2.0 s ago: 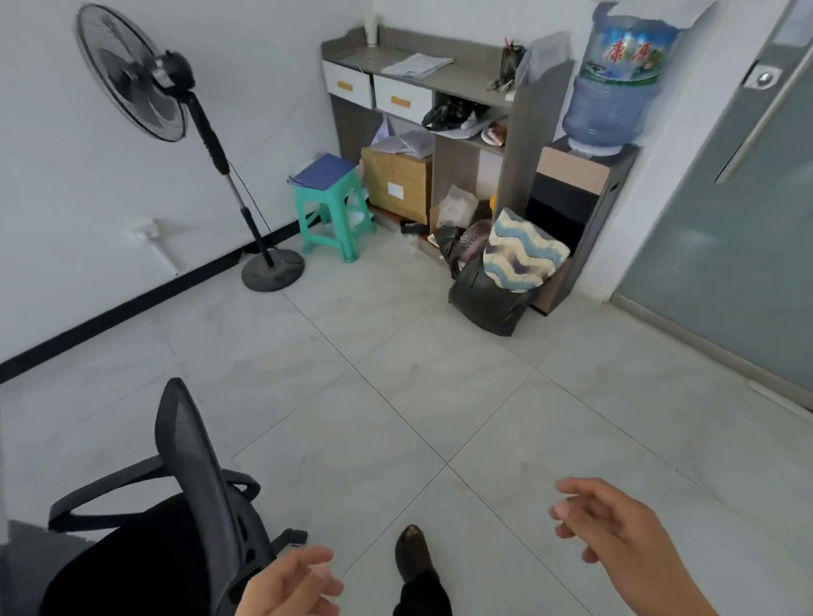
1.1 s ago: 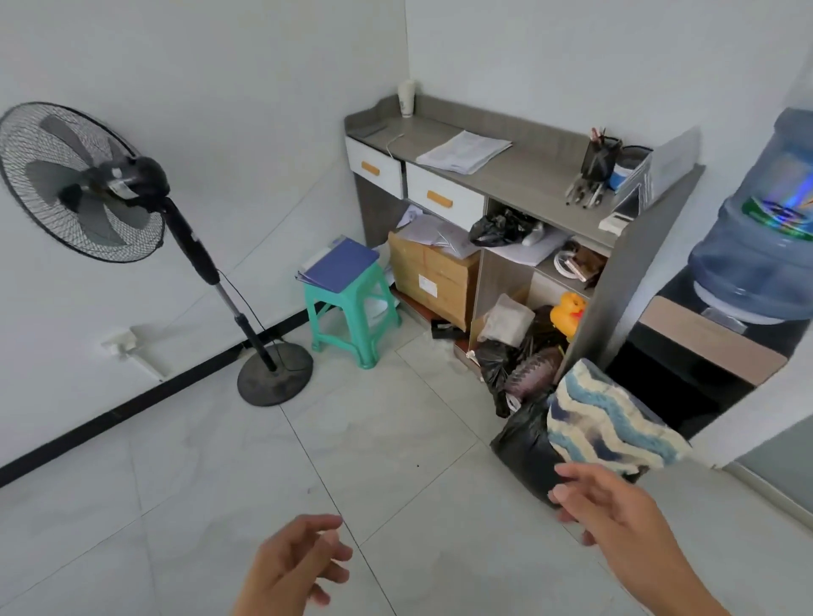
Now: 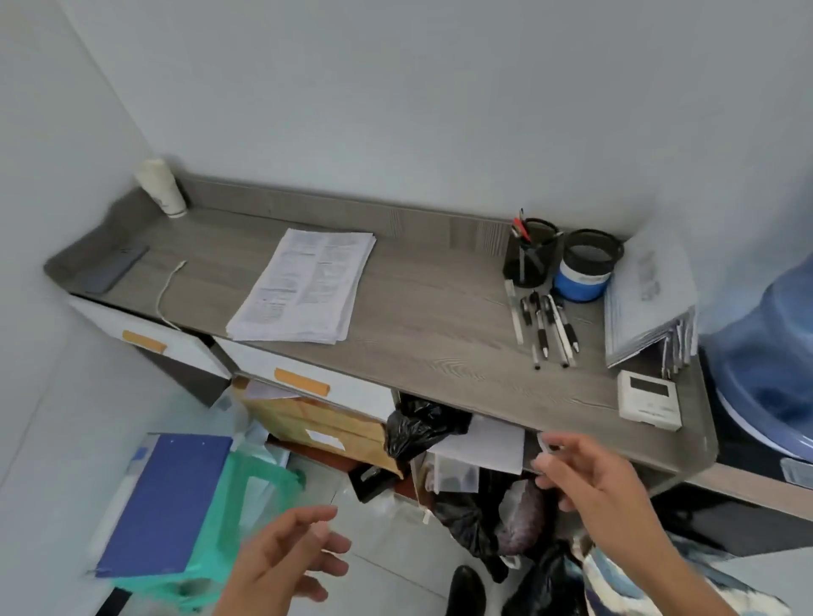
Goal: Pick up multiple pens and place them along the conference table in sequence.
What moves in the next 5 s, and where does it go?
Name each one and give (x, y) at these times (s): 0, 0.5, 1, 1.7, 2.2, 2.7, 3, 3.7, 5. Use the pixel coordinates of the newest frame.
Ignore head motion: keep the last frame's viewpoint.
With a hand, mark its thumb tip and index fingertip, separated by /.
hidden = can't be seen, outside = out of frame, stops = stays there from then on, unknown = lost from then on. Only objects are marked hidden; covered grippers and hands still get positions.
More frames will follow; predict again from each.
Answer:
clear gel pen with black cap: hidden hidden hidden hidden hidden (463, 289) (435, 311) outside hidden
black and white retractable pen: hidden hidden hidden hidden hidden hidden (366, 353) outside hidden
translucent pen with frosted cap: (514, 312) (514, 312) (506, 313) (535, 289) (480, 263) (411, 302) (328, 343) outside hidden
slim white pen: hidden hidden hidden hidden hidden (427, 308) (356, 367) hidden hidden
clear pen with black grip and silver clip: hidden hidden hidden hidden hidden (473, 321) (441, 341) (142, 606) hidden
left hand: (334, 532)/(340, 521) (320, 372)/(332, 371) (339, 292)/(348, 294) (362, 287)/(372, 288) (417, 262)/(422, 255) (429, 272)/(436, 280) (332, 304)/(342, 304) outside unknown
right hand: (538, 459)/(533, 444) (502, 313)/(556, 295) (496, 313)/(520, 298) (509, 277)/(511, 279) (469, 276)/(476, 285) (443, 301)/(433, 320) (415, 327)/(409, 345) outside unknown

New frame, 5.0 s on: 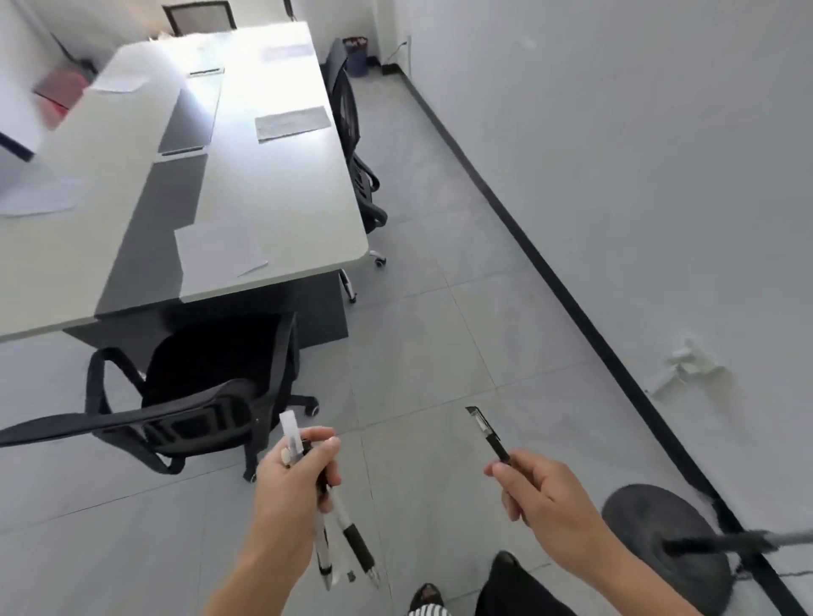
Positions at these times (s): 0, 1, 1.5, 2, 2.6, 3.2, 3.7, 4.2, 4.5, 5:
clear gel pen with black cap: (490, 438) (315, 225) (283, 218) (277, 231) stops
black and white retractable pen: (352, 533) (247, 332) (200, 280) (186, 294) (250, 225) (426, 167) (460, 132) (454, 85) (439, 75) (371, 65)
translucent pen with frosted cap: (297, 455) (190, 275) (140, 222) (122, 240) (194, 185) (341, 146) (378, 121) (385, 56) (374, 52) (336, 50)
left hand: (335, 443)/(338, 438) (215, 262)/(217, 263) (162, 210)/(165, 212) (145, 230)/(148, 232) (213, 176)/(210, 177) (356, 141)/(356, 145) (392, 119)/(392, 123) (396, 54)/(397, 57) (384, 51)/(385, 54) (341, 48)/(341, 49)
right hand: (494, 466)/(490, 489) (324, 226)/(321, 234) (281, 214)/(283, 216) (278, 231)/(280, 231) (250, 187)/(247, 199) (430, 141)/(424, 149) (465, 108)/(460, 116) (456, 61)/(452, 68) (443, 53)/(442, 58) (376, 42)/(379, 47)

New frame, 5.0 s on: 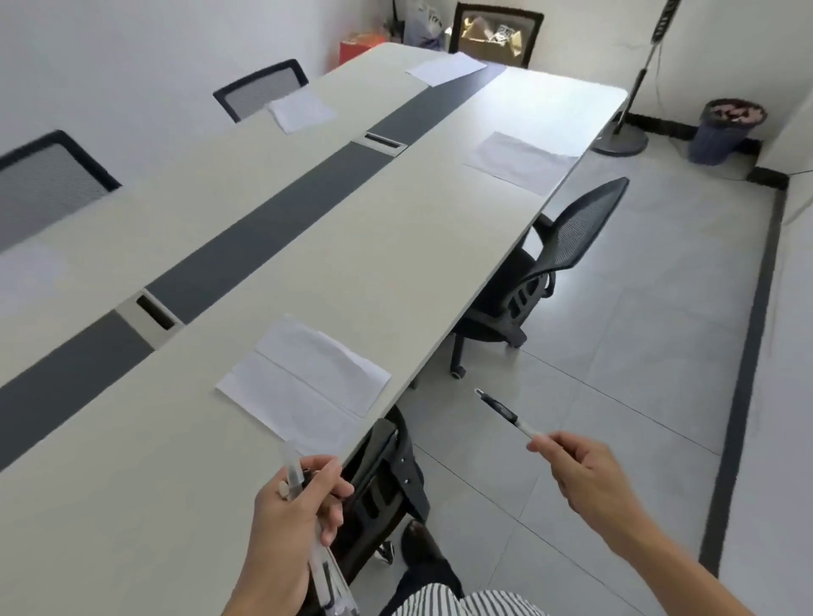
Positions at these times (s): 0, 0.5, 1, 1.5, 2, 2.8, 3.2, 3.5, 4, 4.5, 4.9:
black and white retractable pen: (514, 420) (400, 334) (361, 326) stops
translucent pen with frosted cap: (299, 483) (237, 377) (225, 409) (220, 380) (353, 300) outside outside outside outside (684, 48) (587, 69)
clear pen with black cap and grip: hidden hidden hidden hidden hidden (752, 295) (740, 227) (728, 162) (729, 107) (651, 98) (624, 79)
slim white pen: hidden hidden hidden hidden hidden hidden hidden hidden (725, 106) (652, 99) (628, 80)
left hand: (337, 464)/(339, 466) (280, 381)/(282, 384) (259, 415)/(261, 417) (216, 374)/(245, 400) (334, 281)/(358, 320) (763, 235)/(739, 261) (748, 187)/(744, 205) (735, 132)/(736, 145) (717, 83)/(721, 94) (628, 81)/(635, 90) (594, 65)/(601, 73)
right hand: (534, 439)/(530, 462) (408, 323)/(408, 339) (374, 320)/(376, 323) (367, 318)/(370, 310) (413, 362)/(412, 359) outside outside outside outside (674, 89)/(677, 97) (579, 91)/(577, 100)

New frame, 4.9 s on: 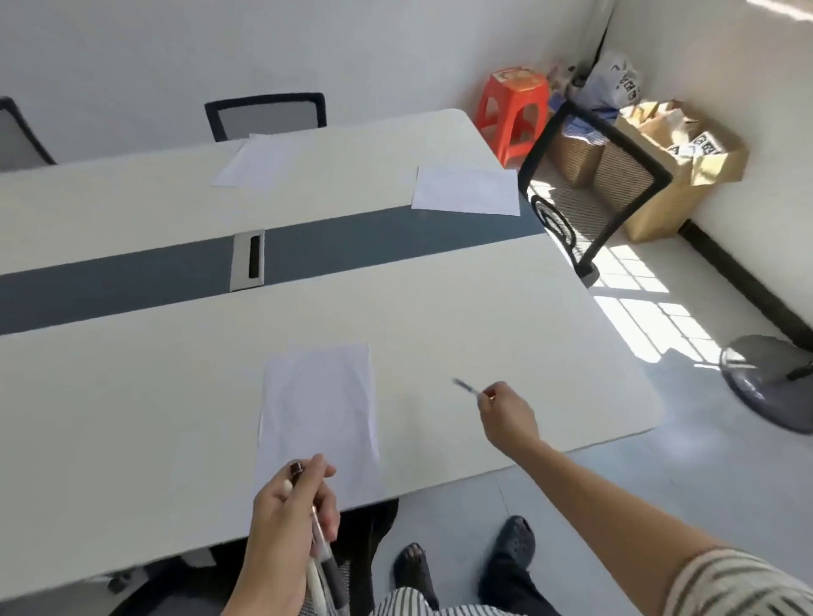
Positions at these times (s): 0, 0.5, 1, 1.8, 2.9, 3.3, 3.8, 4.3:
translucent pen with frosted cap: (470, 389) (445, 369) (445, 381) stops
clear pen with black cap and grip: (323, 552) (280, 592) (374, 475) outside outside (794, 117) (686, 94) (600, 109)
slim white pen: (311, 572) (269, 610) (359, 494) outside (785, 188) (780, 136) (687, 118) (603, 121)
clear pen with black grip and silver clip: hidden hidden hidden hidden hidden (793, 141) (701, 121) hidden
left hand: (323, 456)/(334, 479) (265, 512)/(281, 529) (377, 391)/(387, 417) outside (788, 156)/(783, 165) (769, 118)/(772, 119) (673, 100)/(671, 98) (603, 113)/(603, 111)
right hand: (487, 394)/(487, 400) (457, 382)/(464, 392) (502, 422)/(502, 428) outside outside (806, 113)/(800, 116) (694, 91)/(695, 93) (589, 98)/(607, 98)

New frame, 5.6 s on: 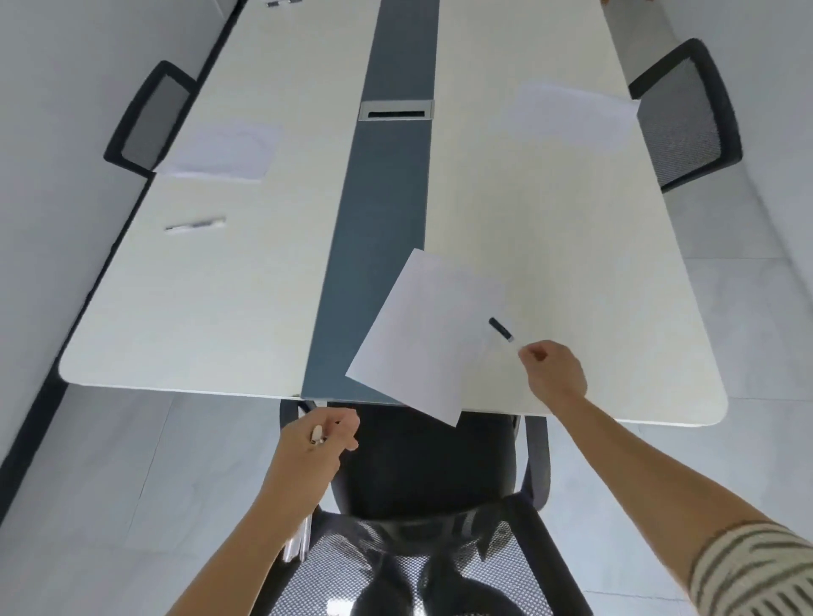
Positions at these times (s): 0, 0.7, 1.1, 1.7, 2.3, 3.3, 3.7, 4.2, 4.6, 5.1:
slim white pen: (305, 514) (307, 535) (505, 584) outside outside outside outside (667, 10) (558, 66) (563, 70)
clear pen with black grip and silver clip: hidden hidden outside outside hidden hidden outside (743, 69) (767, 54) (759, 58)
left hand: (351, 416)/(358, 416) (309, 455)/(344, 467) (507, 484)/(546, 541) outside outside outside (786, 41)/(792, 46) (691, 45)/(691, 46) (707, 46)/(704, 47) (713, 53)/(704, 47)
right hand: (525, 351)/(521, 356) (526, 432)/(525, 434) outside outside outside outside outside outside/(696, 4) (580, 51)/(576, 61) (587, 61)/(579, 64)

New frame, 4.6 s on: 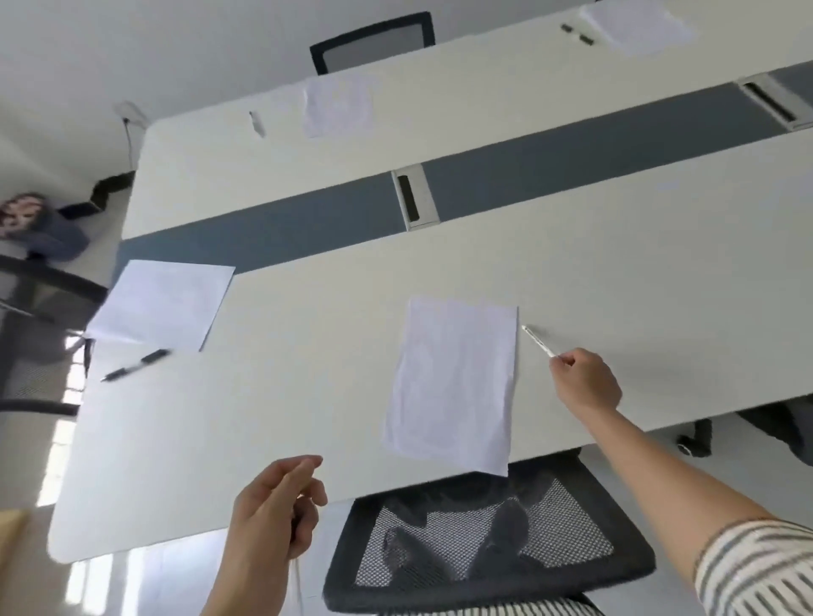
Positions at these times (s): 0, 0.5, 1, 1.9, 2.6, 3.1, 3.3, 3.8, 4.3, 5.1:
slim white pen: (540, 343) (540, 353) (551, 362) (551, 362) hidden hidden hidden hidden hidden hidden
clear pen with black grip and silver clip: (297, 572) (293, 558) (417, 493) outside outside outside outside outside outside outside
left hand: (311, 466)/(323, 467) (292, 474)/(313, 462) (390, 384)/(426, 399) outside outside outside outside outside outside outside
right hand: (560, 361)/(558, 365) (549, 378)/(561, 373) (488, 501)/(480, 509) outside outside outside outside outside outside outside

